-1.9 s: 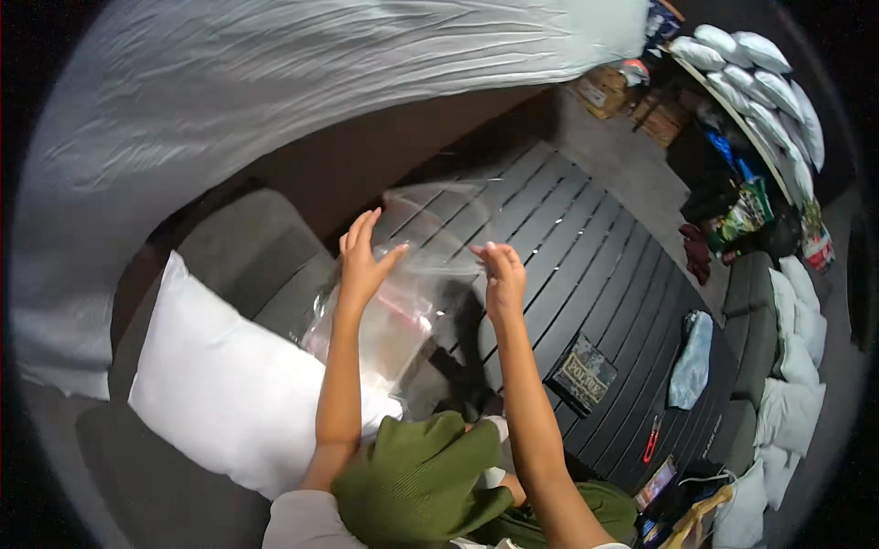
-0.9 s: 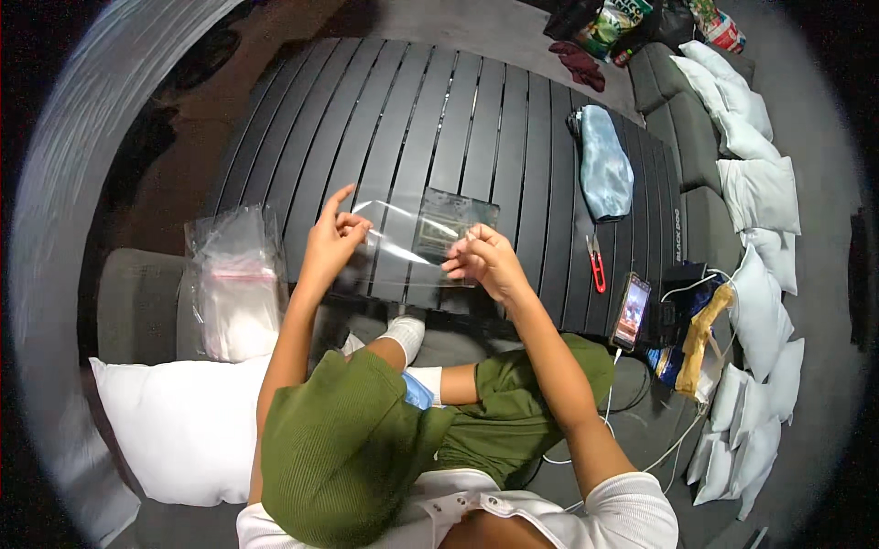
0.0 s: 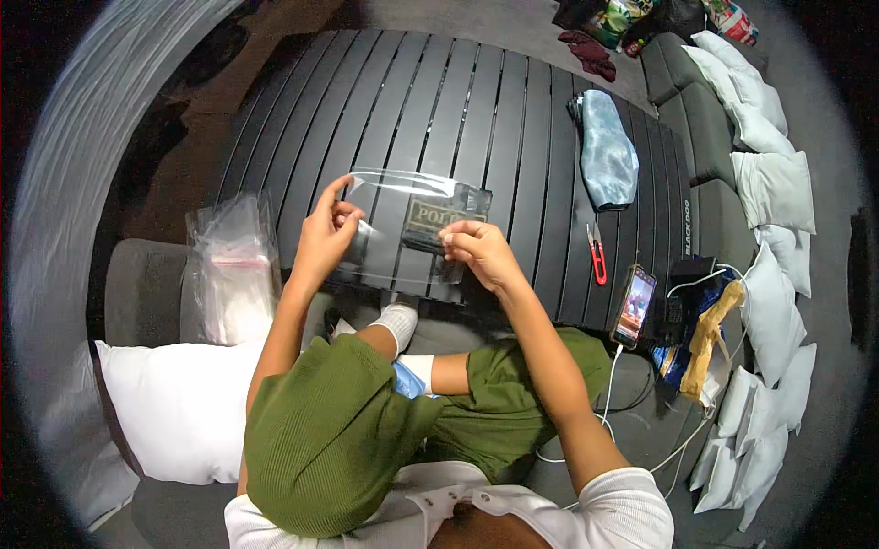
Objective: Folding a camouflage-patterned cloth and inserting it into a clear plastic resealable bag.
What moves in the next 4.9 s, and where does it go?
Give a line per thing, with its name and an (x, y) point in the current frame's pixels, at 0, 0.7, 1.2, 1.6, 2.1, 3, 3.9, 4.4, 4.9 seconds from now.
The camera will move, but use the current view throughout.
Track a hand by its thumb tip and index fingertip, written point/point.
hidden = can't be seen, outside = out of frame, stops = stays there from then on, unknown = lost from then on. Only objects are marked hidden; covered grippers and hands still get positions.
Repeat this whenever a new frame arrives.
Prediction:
clear plastic resealable bag: (401, 231) (402, 228) (397, 255) (391, 261) (391, 266) (410, 261) (401, 255) (376, 204) (376, 193)
left hand: (356, 214)/(347, 178) (353, 215)/(343, 178) (348, 219)/(341, 181) (356, 212)/(362, 222) (355, 209)/(353, 232) (417, 254)/(414, 219) (400, 229)/(413, 229) (396, 246)/(421, 224) (373, 247)/(377, 248)
right hand: (446, 234)/(442, 234) (445, 240)/(445, 233) (447, 234)/(448, 232) (440, 241)/(441, 239) (435, 247)/(429, 244) (440, 230)/(425, 233) (413, 276)/(416, 264) (384, 273)/(378, 223) (375, 258)/(375, 215)

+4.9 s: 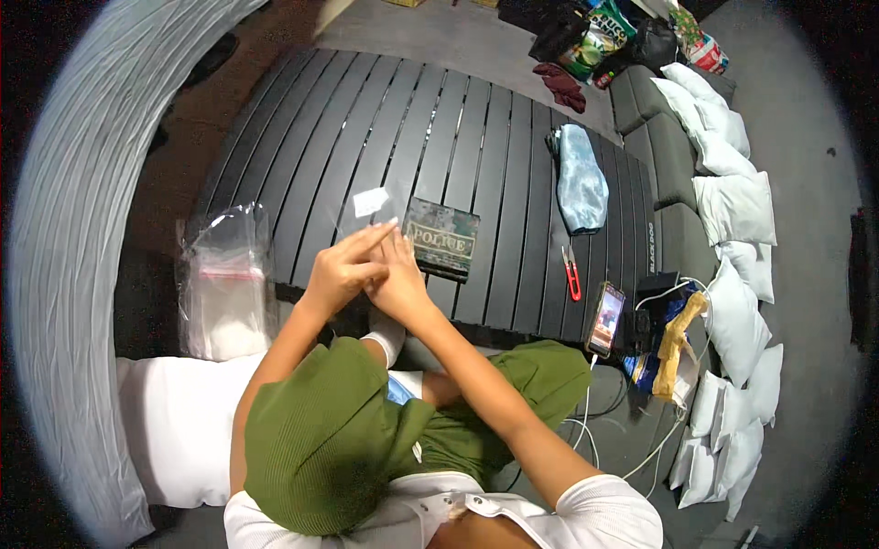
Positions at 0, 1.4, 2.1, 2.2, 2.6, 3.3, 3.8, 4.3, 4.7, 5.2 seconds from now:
clear plastic resealable bag: (374, 213) (430, 188) (381, 215) (388, 219) (393, 218) (401, 209) (395, 201) (379, 223) (388, 218) (396, 234)
folded camouflage cloth: (442, 239) (449, 235) (432, 291) (425, 298) (435, 275) (437, 254) (430, 246) (403, 244) (410, 239) (415, 252)
left hand: (373, 264)/(376, 265) (413, 206)/(405, 187) (372, 224)/(382, 207) (380, 237)/(392, 217) (394, 261)/(417, 233) (404, 275)/(430, 244) (393, 264)/(419, 234) (383, 280)/(414, 239) (386, 282)/(422, 245) (394, 285)/(433, 253)
right hand: (366, 276)/(368, 234) (440, 234)/(441, 241) (457, 295)/(446, 287) (453, 302)/(438, 294) (460, 284)/(435, 266) (453, 273)/(437, 249) (445, 263)/(428, 237) (420, 256)/(407, 232) (426, 255)/(414, 235) (432, 252)/(417, 241)

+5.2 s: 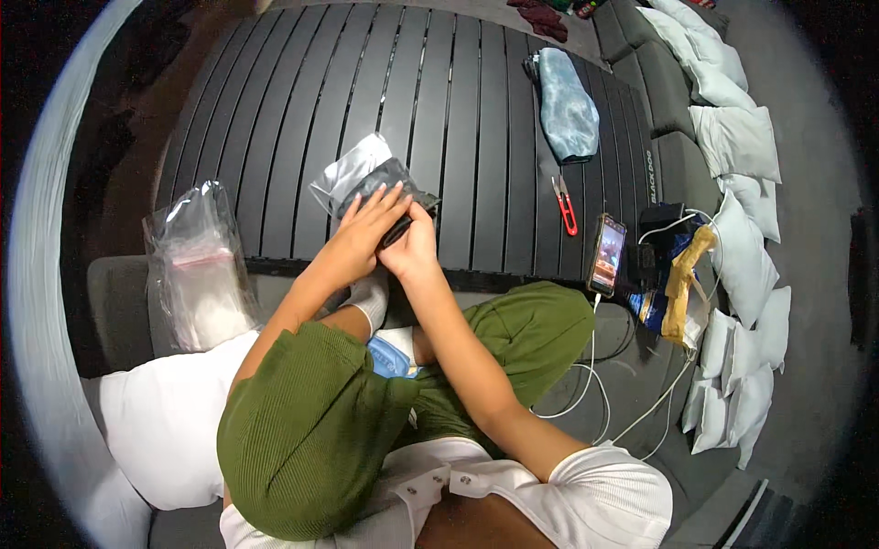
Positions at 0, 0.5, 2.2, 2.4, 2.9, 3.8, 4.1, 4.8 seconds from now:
clear plastic resealable bag: (365, 184) (373, 186) (379, 191) (382, 189) (374, 188) (373, 205) (397, 235) (401, 226)
folded camouflage cloth: (387, 200) (389, 197) (381, 185) (381, 185) (374, 183) (373, 205) (398, 240) (402, 230)
left hand: (369, 239)/(407, 199) (400, 242)/(415, 207) (322, 173)/(355, 158) (309, 171)/(336, 147) (355, 190)/(360, 175) (331, 183)/(365, 180) (337, 201)/(372, 181) (363, 179)/(376, 179)
right hand: (408, 198)/(390, 188) (418, 199)/(402, 194) (402, 225)/(385, 185) (400, 228)/(389, 191) (393, 216)/(384, 189) (425, 207)/(422, 185) (425, 194)/(419, 188) (442, 169)/(444, 165)

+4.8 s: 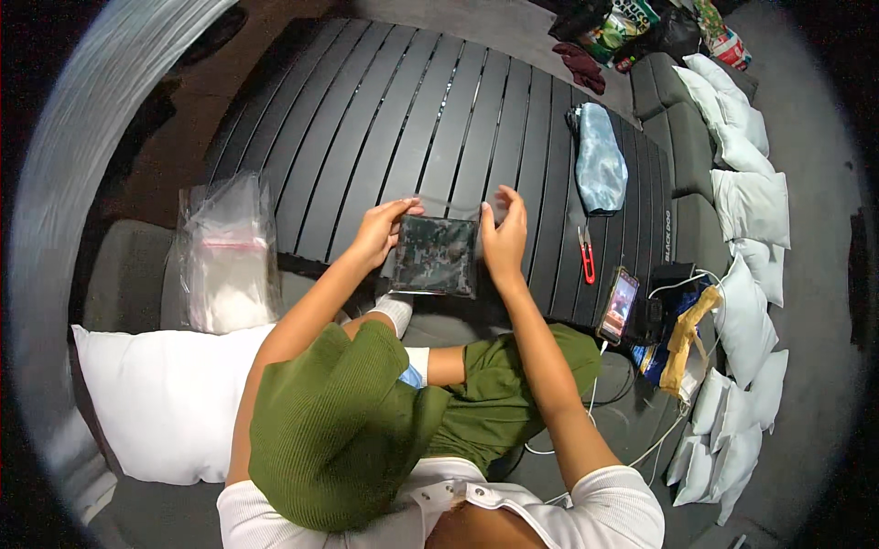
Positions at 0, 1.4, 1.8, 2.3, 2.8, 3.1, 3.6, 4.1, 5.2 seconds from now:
clear plastic resealable bag: (435, 251) (430, 251) (430, 251) (439, 237) (424, 235) (424, 234) (419, 229) (410, 222) (418, 221)
folded camouflage cloth: (435, 255) (431, 257) (430, 257) (440, 244) (424, 240) (424, 241) (422, 237) (413, 231) (418, 228)
left hand: (406, 201)/(418, 203) (411, 202)/(420, 195) (414, 209)/(420, 202) (398, 196)/(406, 191) (402, 211)/(382, 180) (400, 211)/(406, 187) (425, 244)/(430, 215) (417, 235)/(418, 201) (389, 200)/(382, 176)
right hand: (483, 204)/(484, 201) (419, 198)/(421, 190) (420, 199)/(422, 196) (566, 180)/(560, 179) (465, 323)/(463, 320) (473, 330)/(463, 323) (438, 309)/(437, 296) (412, 271)/(426, 201) (448, 314)/(453, 315)

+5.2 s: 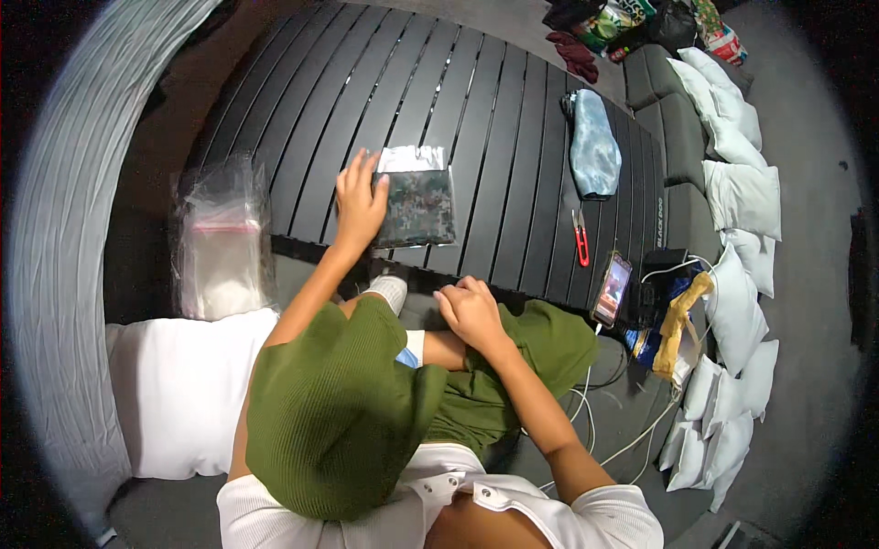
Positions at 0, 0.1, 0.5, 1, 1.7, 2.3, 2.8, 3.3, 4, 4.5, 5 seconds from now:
left hand: (383, 180)/(375, 155) (378, 179)/(372, 156) (379, 187)/(382, 173) (441, 320)/(457, 320) (428, 269)/(428, 269) (382, 170)/(381, 173) (393, 167)/(393, 168) (387, 159)/(388, 161) (381, 178)/(379, 176) (377, 195)/(378, 188) (373, 196)/(380, 189)
right hand: (442, 295)/(447, 296) (442, 286)/(451, 293) (464, 273)/(462, 278) (493, 255)/(466, 258) (466, 193)/(470, 185) (456, 173)/(457, 175) (467, 174)/(464, 173) (468, 172)/(465, 171) (471, 187)/(469, 184) (472, 202)/(469, 193) (470, 204)/(466, 197)

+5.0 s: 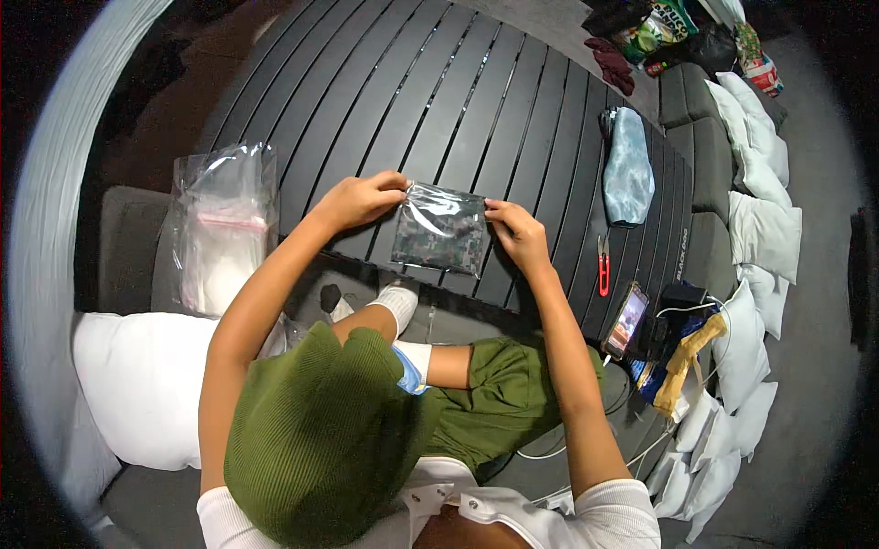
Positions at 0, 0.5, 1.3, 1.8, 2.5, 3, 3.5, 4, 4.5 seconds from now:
clear plastic resealable bag: (439, 229) (441, 229) (443, 229) (429, 216) (445, 201) (440, 211) (431, 204) (435, 205) (444, 217)
folded camouflage cloth: (439, 231) (441, 230) (443, 231) (429, 217) (445, 201) (440, 212) (431, 204) (435, 205) (444, 216)
left hand: (393, 202)/(402, 196) (377, 198)/(389, 191) (433, 230)/(433, 187) (400, 166)/(395, 150) (402, 163)/(405, 156) (399, 188)/(407, 163) (425, 213)/(429, 176) (426, 208)/(431, 172) (434, 247)/(446, 205)
right hand: (496, 221)/(493, 213) (506, 232)/(495, 213) (442, 244)/(482, 204) (468, 188)/(475, 173) (493, 197)/(498, 191) (475, 238)/(479, 218) (435, 212)/(441, 180) (433, 208)/(441, 178) (498, 223)/(518, 194)

